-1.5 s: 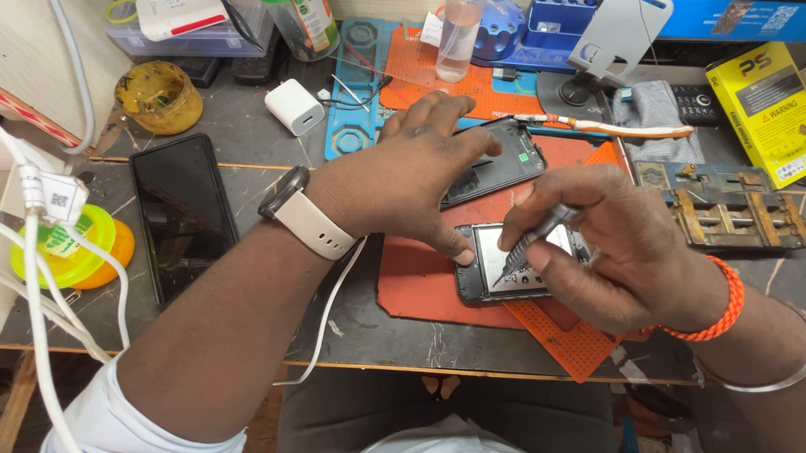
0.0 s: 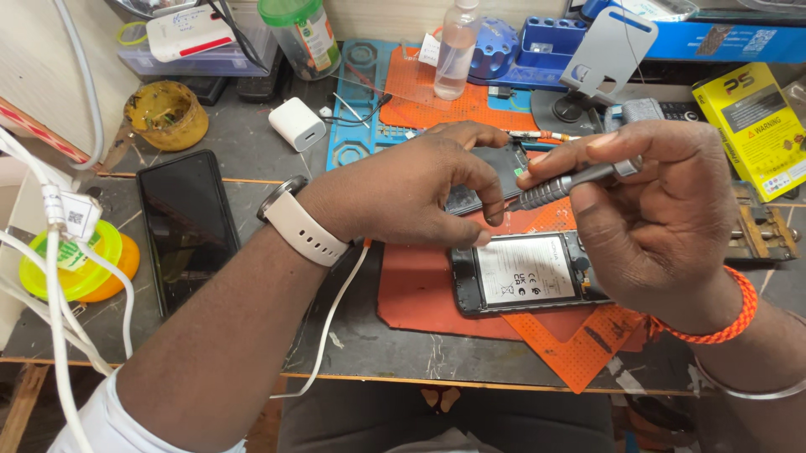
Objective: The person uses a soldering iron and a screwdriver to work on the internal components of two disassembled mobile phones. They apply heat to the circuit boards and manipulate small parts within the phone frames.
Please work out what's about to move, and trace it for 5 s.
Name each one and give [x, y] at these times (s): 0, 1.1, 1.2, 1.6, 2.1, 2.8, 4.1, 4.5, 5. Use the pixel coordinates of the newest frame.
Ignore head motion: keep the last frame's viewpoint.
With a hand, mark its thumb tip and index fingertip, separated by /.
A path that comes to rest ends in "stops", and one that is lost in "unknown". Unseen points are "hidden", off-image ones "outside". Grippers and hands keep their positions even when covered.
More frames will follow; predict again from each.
silver precision screwdriver: [569, 184] [570, 182] [573, 176] [539, 215] [499, 248] [479, 262] [471, 261] [465, 267] [473, 260]
left hand: [478, 248]/[490, 223] [483, 237]/[489, 216] [485, 234]/[491, 215] [449, 259]/[470, 198] [447, 263]/[463, 202] [452, 250]/[454, 202] [471, 149]/[439, 143] stops
right hand: [587, 181]/[608, 145] [590, 177]/[613, 141] [590, 177]/[613, 140] [560, 211]/[573, 171] [508, 253]/[498, 216] [475, 292]/[464, 240] [471, 304]/[449, 234] [470, 300]/[444, 241] [474, 304]/[460, 239]

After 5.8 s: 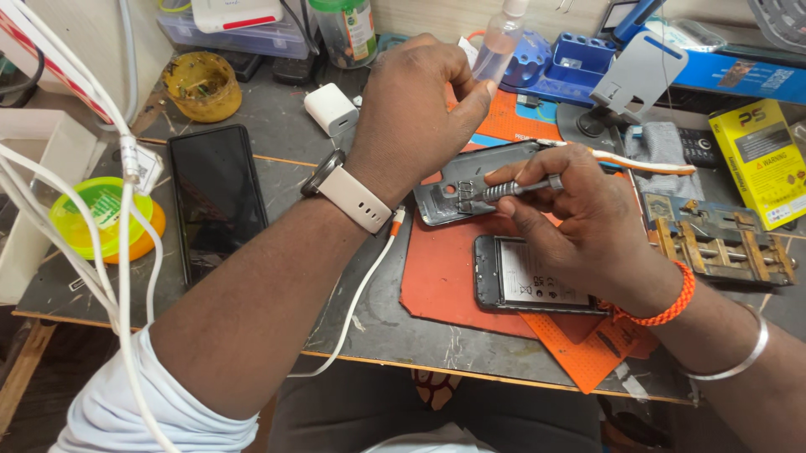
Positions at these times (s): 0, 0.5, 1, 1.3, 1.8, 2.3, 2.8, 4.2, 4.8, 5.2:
silver precision screwdriver: [514, 189] [592, 150] [599, 145] [602, 145] [606, 146] [604, 147] [609, 178] [518, 242] [516, 233] [521, 237]
left hand: [490, 89]/[460, 102] [478, 162]/[500, 150] [502, 173]/[504, 156] [506, 171]/[504, 156] [513, 179]/[502, 159] [512, 182]/[505, 163] [483, 230]/[510, 148] [477, 245]/[500, 164] stops
right hand: [510, 204]/[527, 179] [577, 162]/[615, 132] [587, 156]/[627, 126] [587, 157]/[631, 127] [588, 154]/[629, 124] [590, 154]/[629, 131] [585, 187]/[624, 139] [511, 273]/[497, 199] [513, 254]/[496, 176] [499, 265]/[496, 193]

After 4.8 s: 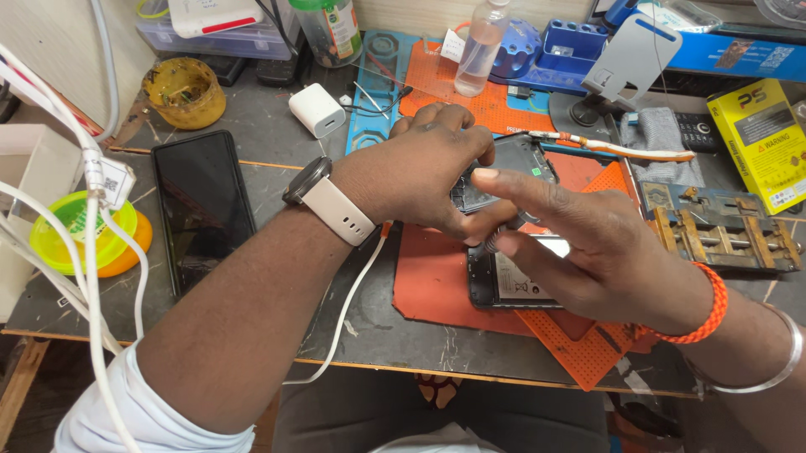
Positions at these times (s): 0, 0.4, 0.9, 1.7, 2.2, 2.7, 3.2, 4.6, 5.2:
silver precision screwdriver: [501, 233] [507, 236] [501, 237] [547, 144] [584, 135] [540, 173] [548, 185] [553, 152] [565, 141]
black phone back cover: [496, 167] [496, 167] [496, 167] [496, 167] [496, 167] [474, 166] [474, 165] [488, 166] [490, 164]
left hand: [471, 244]/[481, 163] [465, 243]/[483, 160] [468, 242]/[481, 162] [437, 118]/[442, 90] [445, 124]/[444, 104] [452, 124]/[446, 103] [453, 125]/[444, 104] [475, 170]/[469, 150] [476, 183]/[478, 155]
right hand: [500, 253]/[479, 175] [487, 265]/[479, 193] [495, 274]/[481, 206] [537, 152]/[566, 124] [567, 144]/[590, 105] [524, 184]/[536, 151] [532, 199]/[536, 159] [554, 164]/[574, 143] [570, 152]/[593, 122]

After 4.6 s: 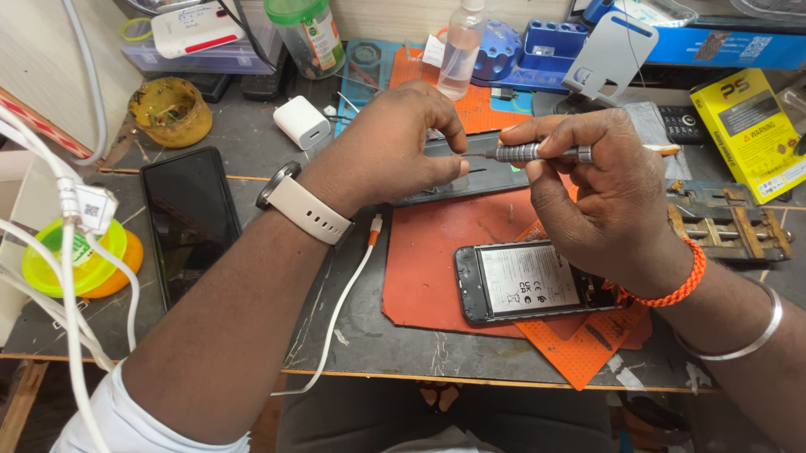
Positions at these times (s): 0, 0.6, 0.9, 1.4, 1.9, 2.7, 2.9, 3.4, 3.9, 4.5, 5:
silver precision screwdriver: [531, 152] [543, 141] [523, 195] [510, 204] [500, 213] [503, 215] [489, 220] [490, 217] [490, 208] [486, 217] [505, 204]
left hand: [459, 173]/[453, 153] [461, 186]/[462, 158] [442, 188]/[452, 156] [447, 188]/[453, 156] [446, 171]/[447, 149] [445, 173]/[449, 149] [446, 174]/[448, 150] [447, 174]/[449, 151] [451, 174]/[450, 150] stops
right hand: [534, 164]/[551, 142] [550, 151]/[569, 121] [525, 196]/[531, 140] [506, 209]/[502, 162] [486, 243]/[475, 165] [488, 235]/[474, 182] [494, 234]/[471, 180] [488, 236]/[469, 161] [470, 238]/[461, 167] [477, 245]/[466, 190] [491, 242]/[475, 143]

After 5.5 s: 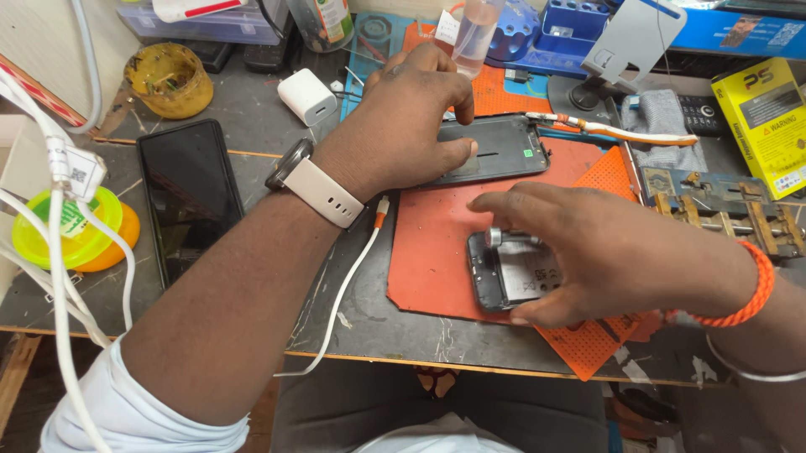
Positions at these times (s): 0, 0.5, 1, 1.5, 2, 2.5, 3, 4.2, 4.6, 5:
silver precision screwdriver: [514, 238] [544, 198] [577, 144] [632, 87] [595, 136] [522, 160] [522, 166] [554, 146] [582, 118] [580, 112]
opened phone with white battery: [535, 269] [549, 250] [562, 277] stops
black phone back cover: [476, 151] [466, 158] [477, 158] [436, 117] [437, 115] [433, 117] [431, 121] [506, 163] stops
left hand: [467, 152]/[460, 123] [464, 127]/[447, 104] [428, 127]/[426, 116] [389, 70]/[389, 66] [383, 73]/[379, 74] [387, 75]/[381, 80] [392, 82]/[383, 82] [468, 153]/[463, 141] [488, 142]/[478, 138] [495, 163]/[492, 134]
right hand: [524, 317]/[481, 204] [551, 299]/[507, 172] [531, 197]/[553, 144] [581, 104]/[613, 96] [546, 153]/[558, 142] [514, 172]/[532, 148] [522, 176]/[536, 151] [555, 156]/[574, 126] [599, 115]/[613, 90] [599, 110]/[614, 79]

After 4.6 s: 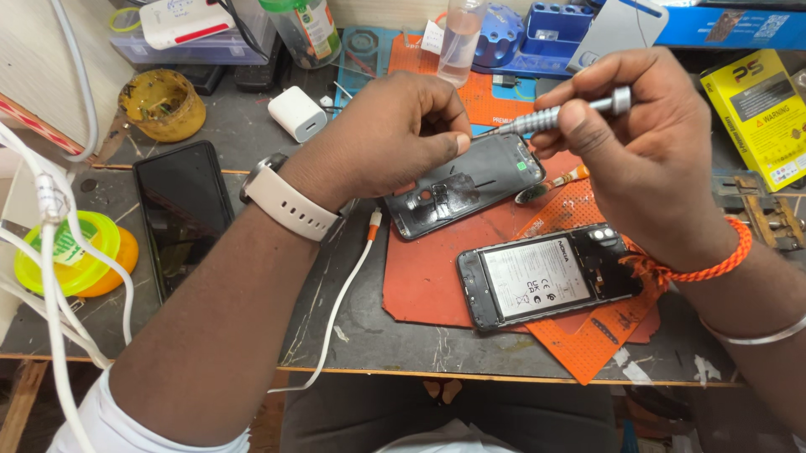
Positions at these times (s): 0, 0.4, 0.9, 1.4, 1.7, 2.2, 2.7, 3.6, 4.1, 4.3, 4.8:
silver precision screwdriver: [554, 117] [551, 111] [560, 111] [519, 266] [515, 285] [496, 293] [501, 297] [511, 304] hidden hidden hidden
opened phone with white battery: [548, 276] [548, 276] [548, 276] [548, 276] [548, 276] [522, 285] [515, 258] stops
left hand: [466, 146]/[456, 142] [474, 166]/[470, 137] [470, 156]/[463, 144] [468, 174]/[471, 157] [474, 238]/[482, 225] [470, 278]/[489, 263] [470, 269]/[487, 259] stops
right hand: [569, 113]/[582, 88] [569, 109]/[582, 77] [574, 110]/[592, 76] [525, 258]/[521, 224] [523, 276]/[510, 250] [504, 306]/[485, 269] [513, 320]/[466, 292] [511, 361]/[471, 327] [519, 355]/[465, 333] [518, 357]/[464, 331] [520, 351]/[456, 315]

